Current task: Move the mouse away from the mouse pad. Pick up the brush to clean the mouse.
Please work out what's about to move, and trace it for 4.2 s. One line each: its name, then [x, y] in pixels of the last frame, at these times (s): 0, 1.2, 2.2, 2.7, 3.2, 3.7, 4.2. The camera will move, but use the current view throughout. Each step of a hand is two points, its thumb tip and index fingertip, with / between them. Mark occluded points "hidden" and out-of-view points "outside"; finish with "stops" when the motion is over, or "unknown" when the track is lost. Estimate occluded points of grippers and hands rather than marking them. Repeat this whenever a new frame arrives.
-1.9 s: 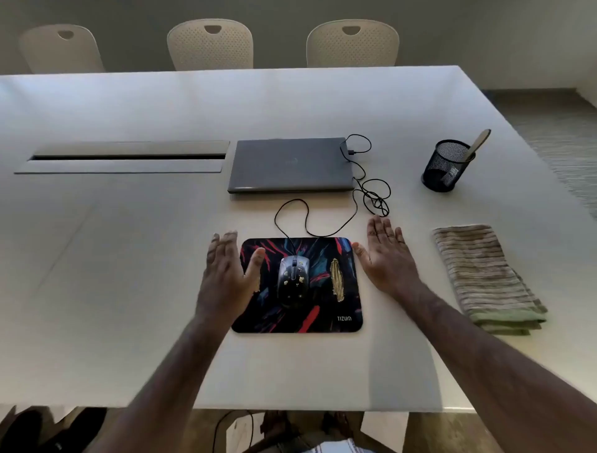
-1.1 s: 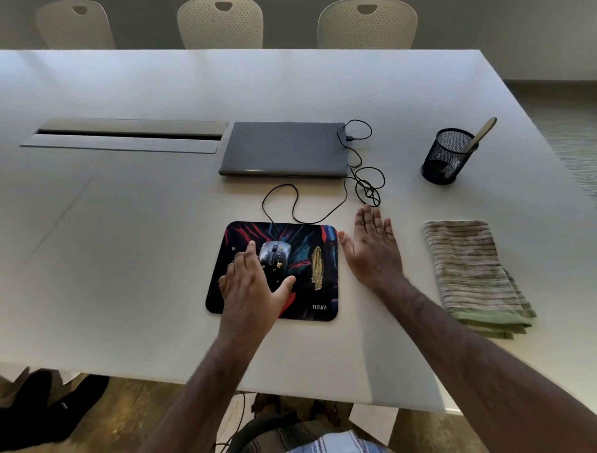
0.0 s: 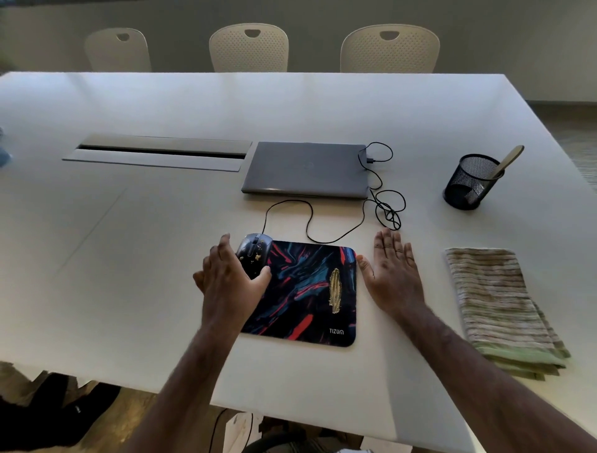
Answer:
black wired computer mouse: [253, 254] [201, 260] [197, 264] stops
small wooden-handled brush: [495, 173] [495, 173] [495, 173] [495, 173] [495, 173] [491, 172] [523, 112]
left hand: [266, 267]/[223, 235] [212, 270]/[171, 248] [314, 237]/[285, 208] [413, 235]/[386, 202] [425, 247]/[397, 211] [424, 249]/[397, 211] [420, 244]/[400, 205]
right hand: [363, 256]/[383, 232] [363, 257]/[380, 231] [381, 244]/[390, 227] [454, 198]/[463, 189] [520, 149]/[541, 149] [497, 155]/[496, 163] [542, 92]/[528, 95]

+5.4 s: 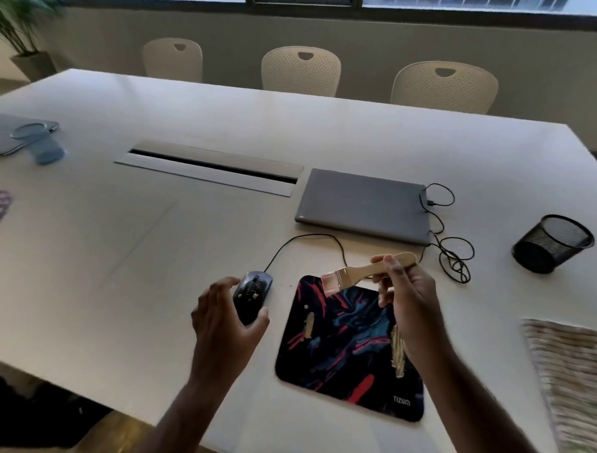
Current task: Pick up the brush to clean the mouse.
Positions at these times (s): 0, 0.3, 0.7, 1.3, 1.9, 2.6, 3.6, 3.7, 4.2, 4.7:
black wired computer mouse: [251, 296] [249, 297] [248, 296] [237, 286] [223, 277] [217, 281] [224, 284] stops
small wooden-handled brush: [368, 271] [319, 281] [293, 286] [276, 281] [252, 273] [258, 262] [273, 246] [271, 245] [273, 246] [257, 252]
left hand: [264, 314]/[237, 286] [267, 320]/[225, 292] [266, 312]/[234, 300] [249, 303]/[221, 294] [226, 289]/[209, 287] [229, 302]/[202, 288] [232, 307]/[207, 289] stops
right hand: [386, 258]/[369, 264] [331, 270]/[324, 274] [306, 277]/[297, 278] [288, 274]/[280, 272] [262, 264]/[255, 267] [267, 253]/[263, 256] [284, 232]/[279, 247] [283, 232]/[276, 244] [281, 234]/[278, 241] [265, 248]/[260, 247]

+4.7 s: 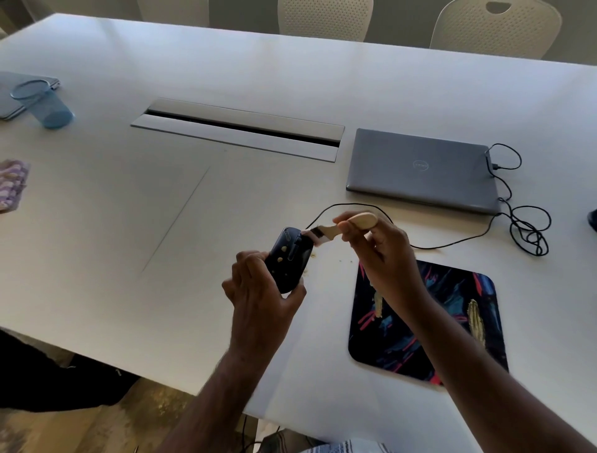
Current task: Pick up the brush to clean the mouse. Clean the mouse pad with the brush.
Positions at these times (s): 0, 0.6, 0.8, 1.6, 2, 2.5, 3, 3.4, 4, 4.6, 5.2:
small wooden-handled brush: [338, 230] [330, 250] [331, 268] [320, 277] [323, 279] [334, 269] [338, 266] [360, 262] [408, 267] [461, 278] [529, 308]
left hand: [300, 283]/[271, 265] [298, 279]/[270, 262] [298, 278]/[269, 262] [305, 278]/[272, 252] [302, 278]/[269, 253] [299, 277]/[266, 257] [300, 279]/[268, 262] [299, 282]/[268, 268] [299, 284]/[262, 271] [312, 283]/[261, 264] [403, 328]/[370, 286]
right hand: [344, 226]/[337, 224] [338, 253]/[327, 243] [342, 267]/[330, 259] [332, 288]/[318, 270] [334, 287]/[318, 271] [331, 280]/[328, 273] [344, 272]/[333, 268] [361, 266]/[356, 261] [415, 269]/[406, 260] [460, 283]/[459, 275] [533, 311]/[518, 299]

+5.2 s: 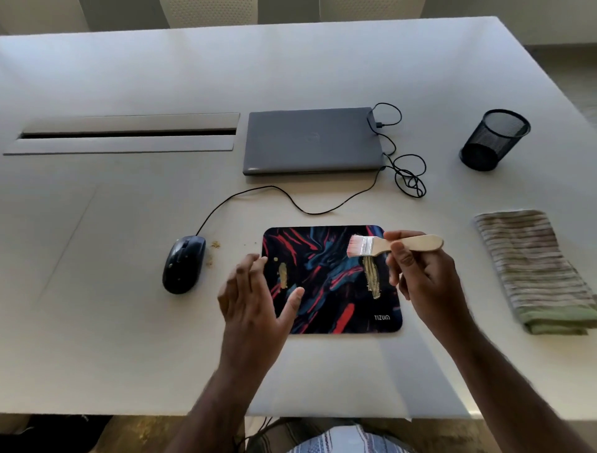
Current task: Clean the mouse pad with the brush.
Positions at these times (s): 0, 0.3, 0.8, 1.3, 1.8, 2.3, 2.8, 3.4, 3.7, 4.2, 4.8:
small wooden-handled brush: [393, 245] [414, 260] [392, 286] [414, 269] [398, 272] [390, 264] [392, 252] [400, 237] [385, 236] [404, 229] [400, 241]
left hand: [297, 292]/[264, 262] [345, 311]/[316, 275] [355, 317]/[337, 277] [356, 316]/[336, 276] stops
right hand: [396, 247]/[384, 239] [421, 254]/[407, 254] [398, 279]/[388, 276] [416, 262]/[416, 262] [402, 263]/[400, 257] [395, 255]/[393, 251] [396, 244]/[392, 240] [404, 231]/[403, 230] [390, 231]/[386, 229] [403, 225]/[401, 221] [392, 241]/[389, 240]

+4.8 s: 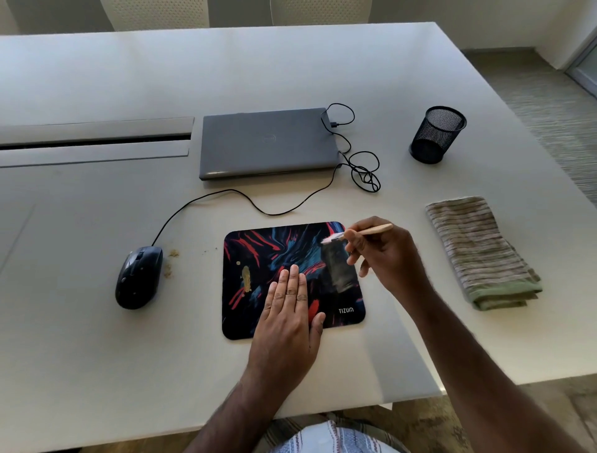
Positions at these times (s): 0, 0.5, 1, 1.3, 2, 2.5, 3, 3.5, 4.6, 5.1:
small wooden-handled brush: [355, 234] [346, 238] [346, 229] [343, 233] [355, 229] [358, 233] [356, 238] [363, 239] [360, 259] [362, 272]
right hand: [348, 234]/[346, 234] [346, 229]/[347, 232] [343, 223]/[344, 228] [344, 226]/[343, 230] [349, 228]/[350, 233] [352, 233]/[352, 238] [350, 235]/[351, 240] [355, 237]/[357, 241] [354, 250]/[358, 255] [356, 260]/[361, 265]

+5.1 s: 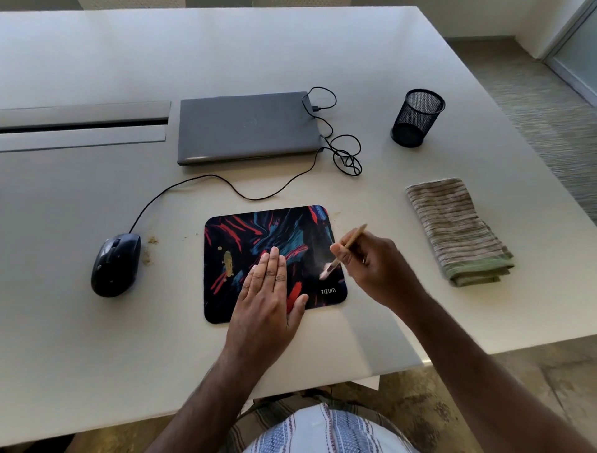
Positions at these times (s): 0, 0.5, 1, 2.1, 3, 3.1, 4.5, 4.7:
small wooden-handled brush: [342, 252] [341, 251] [330, 247] [336, 242] [343, 255] [349, 246] [342, 229] [327, 246]
right hand: [336, 240]/[341, 246] [332, 243]/[339, 250] [320, 243]/[327, 246] [327, 237]/[333, 243] [338, 244]/[345, 250] [339, 245]/[343, 250] [332, 226]/[336, 230] [320, 239]/[322, 244]

